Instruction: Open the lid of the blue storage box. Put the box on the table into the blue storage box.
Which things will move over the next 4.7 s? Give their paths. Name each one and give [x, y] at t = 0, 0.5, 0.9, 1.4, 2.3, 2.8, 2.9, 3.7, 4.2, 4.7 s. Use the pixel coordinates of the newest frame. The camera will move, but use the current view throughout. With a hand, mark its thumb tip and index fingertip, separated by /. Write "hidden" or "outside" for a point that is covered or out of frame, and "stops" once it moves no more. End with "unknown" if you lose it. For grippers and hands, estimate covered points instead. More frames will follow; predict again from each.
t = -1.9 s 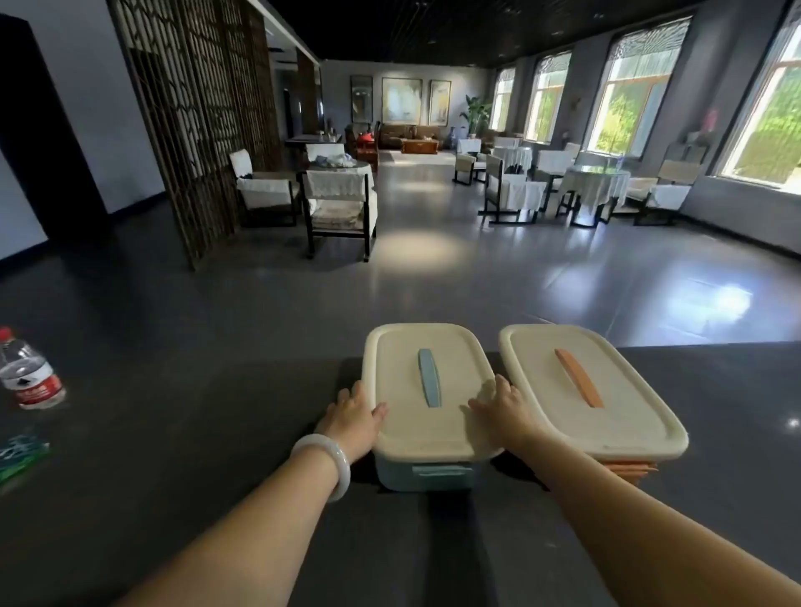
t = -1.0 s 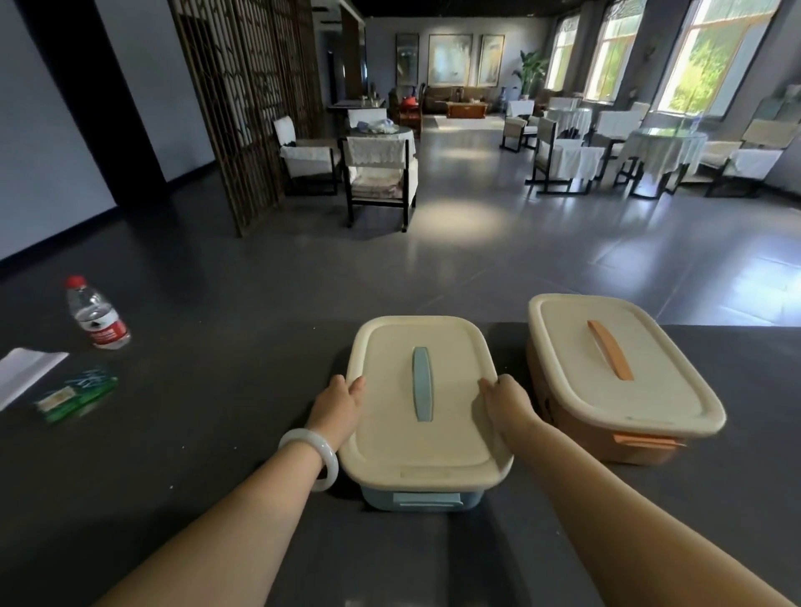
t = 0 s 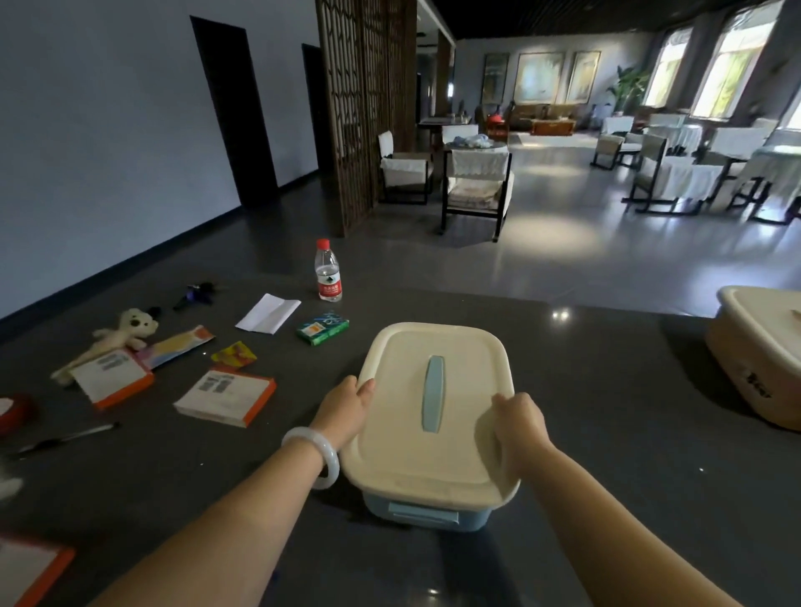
blue storage box: [427, 508] [394, 518] [410, 424] stops
cream lid with blue handle: [433, 400] [394, 409] [390, 406] [458, 357] [640, 468] [638, 470] [640, 470] [519, 426] stops
left hand: [370, 378]/[362, 402] [351, 390]/[341, 389] [353, 396]/[345, 370] [406, 341]/[397, 314] [569, 460]/[527, 429] [562, 455]/[521, 428] [565, 451]/[533, 424] [409, 373]/[395, 362] [207, 438]/[192, 409] [118, 488]/[103, 466]
right hand: [502, 397]/[502, 409] [471, 407]/[481, 412] [464, 413]/[481, 395] [538, 370]/[550, 351] [675, 481]/[690, 463] [671, 477]/[687, 461] [670, 469]/[685, 451] [483, 362]/[476, 336] [281, 388]/[285, 354] [184, 427]/[201, 392]

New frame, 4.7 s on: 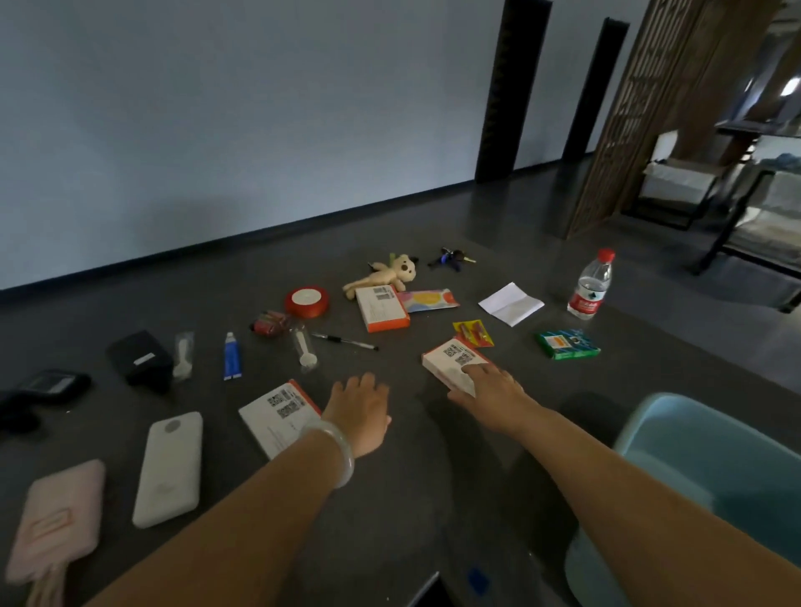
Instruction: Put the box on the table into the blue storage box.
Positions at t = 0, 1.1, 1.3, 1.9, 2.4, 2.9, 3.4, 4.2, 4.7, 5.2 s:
white and orange carton: [458, 365] [440, 382] [418, 392] [372, 408] [367, 406] [413, 369] [648, 378] [777, 483] [721, 485] [726, 479]
white and orange carton: [283, 419] [283, 419] [283, 419] [272, 424] [279, 421] [332, 406] [508, 370] [664, 397] [667, 405] [671, 405]
left hand: [390, 414]/[381, 388] [410, 415]/[390, 377] [392, 410]/[367, 376] [303, 454]/[277, 396] [307, 434]/[231, 406] [343, 424]/[290, 377] [519, 400]/[481, 325] [683, 429]/[654, 352] stops
right hand: [449, 391]/[463, 364] [421, 404]/[471, 366] [400, 416]/[452, 375] [358, 437]/[406, 389] [355, 440]/[402, 390] [404, 403]/[457, 355] [620, 421]/[703, 378] [709, 526]/[748, 455] [670, 550]/[701, 483] [665, 546]/[699, 473]

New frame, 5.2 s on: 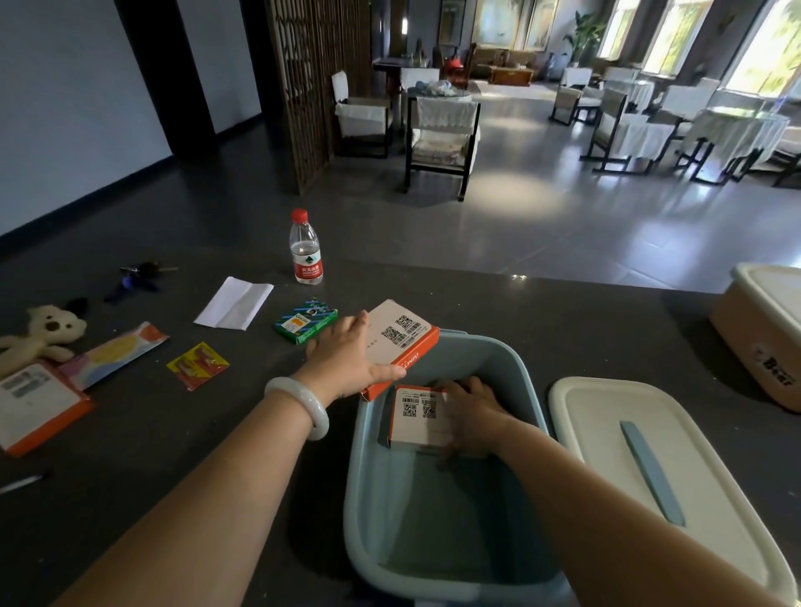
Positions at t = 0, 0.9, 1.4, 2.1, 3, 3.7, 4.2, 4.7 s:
white and orange carton: [429, 419] [440, 419] [461, 450] stops
white and orange carton: [396, 342] [397, 343] [416, 332] [453, 405] [453, 414] [451, 411] [453, 410] [446, 410]
left hand: [404, 369]/[365, 305] [406, 371]/[368, 306] [422, 371]/[393, 289] [449, 440]/[452, 359] [433, 454]/[447, 384] [425, 451]/[441, 370] [429, 443]/[443, 373] [419, 452]/[443, 369]
right hand: [435, 466]/[436, 382] [441, 424]/[448, 364] [497, 388]/[513, 346] [511, 389]/[514, 344] [508, 383]/[515, 343] stops

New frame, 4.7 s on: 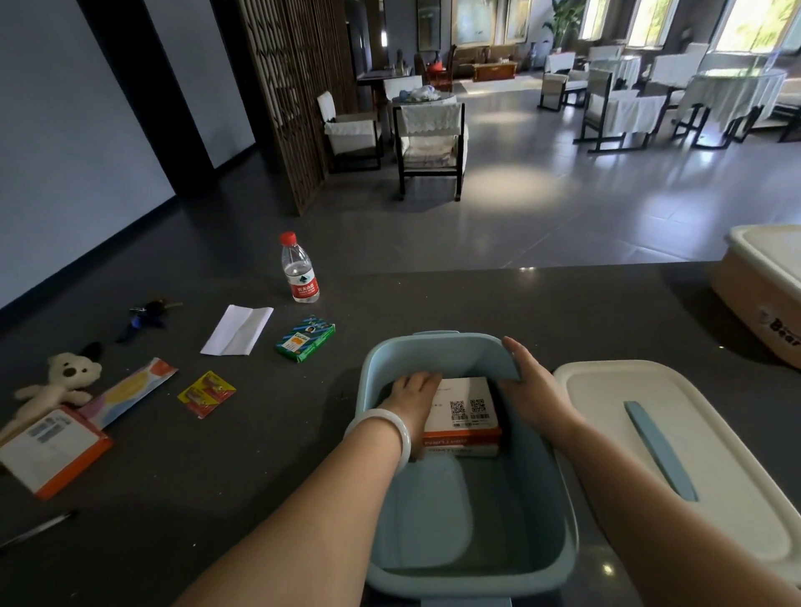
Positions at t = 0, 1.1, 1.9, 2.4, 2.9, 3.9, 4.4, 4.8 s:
white and orange carton: [452, 411] [457, 414] [455, 414] [445, 426] stops
white and orange carton: [55, 451] [55, 451] [55, 451] [55, 451] [55, 451] [39, 441] [58, 466] [57, 472]
left hand: [422, 454]/[437, 370] [419, 462]/[423, 376] [425, 461]/[424, 374] [407, 386]/[389, 342] [233, 434]/[204, 396] [105, 410]/[10, 431] [118, 458]/[24, 472] [114, 466]/[19, 476]
right hand: [499, 376]/[505, 336] [500, 371]/[507, 335] [498, 373]/[507, 335] [468, 351]/[470, 306] [283, 382]/[287, 341] [154, 419]/[166, 383] [149, 423]/[157, 383] [126, 400]/[122, 373]

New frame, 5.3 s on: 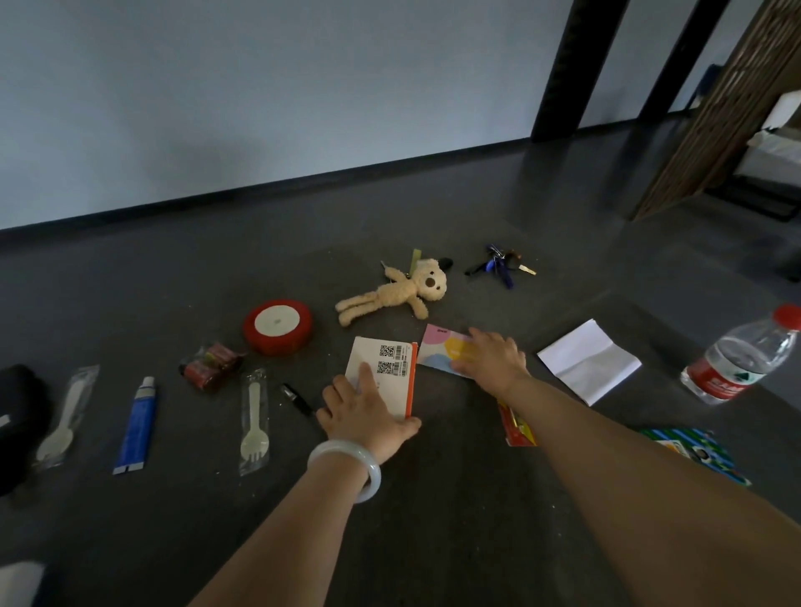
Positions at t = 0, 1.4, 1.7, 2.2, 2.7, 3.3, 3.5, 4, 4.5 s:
white and orange carton: [380, 378] outside hidden hidden hidden hidden hidden hidden hidden
colorful flat packet: [456, 352] outside outside outside outside outside outside outside outside
left hand: [419, 421]/[361, 357] outside/[699, 457] outside outside outside outside outside outside outside
right hand: [450, 363]/[470, 328] outside outside unknown

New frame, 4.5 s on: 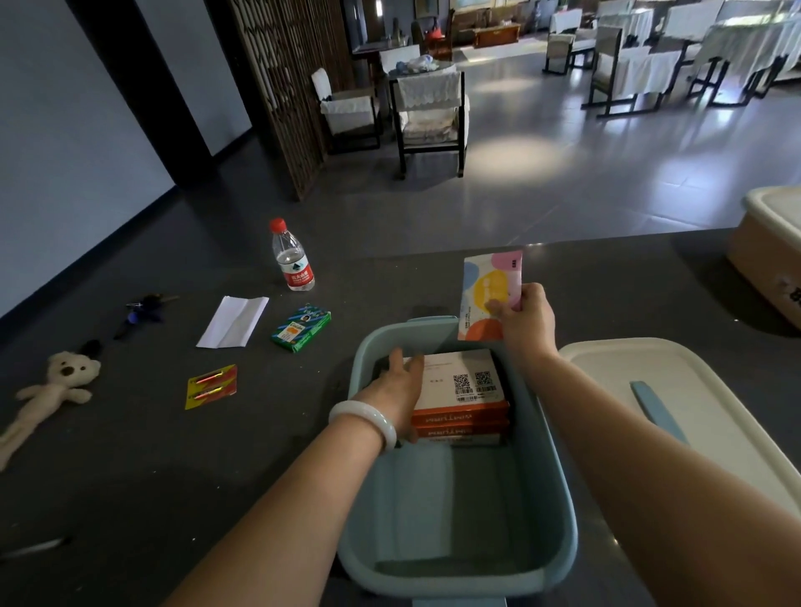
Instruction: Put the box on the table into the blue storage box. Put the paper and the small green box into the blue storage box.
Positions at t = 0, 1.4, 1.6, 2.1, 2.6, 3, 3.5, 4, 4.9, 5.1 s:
white and orange carton: [456, 384] [442, 409] stops
colorful flat packet: [491, 295] [490, 295] [484, 285] [441, 383] [438, 383] [446, 381] [448, 380] [448, 379] [442, 384] [442, 384]
left hand: [406, 436]/[421, 360] [393, 377]/[371, 331] [376, 364]/[368, 329] [373, 361]/[368, 332] [378, 361]/[369, 331] [378, 362]/[368, 330] [383, 365]/[368, 329] [385, 369]/[368, 329] [297, 372]/[281, 353] [267, 390]/[248, 372]
right hand: [494, 298]/[509, 293] [492, 299]/[508, 292] [492, 290]/[500, 282] [449, 375]/[444, 365] [450, 419]/[443, 354] [461, 412]/[448, 347] [463, 412]/[448, 346] [463, 414]/[448, 345] [348, 343]/[349, 310] [310, 348]/[307, 315]

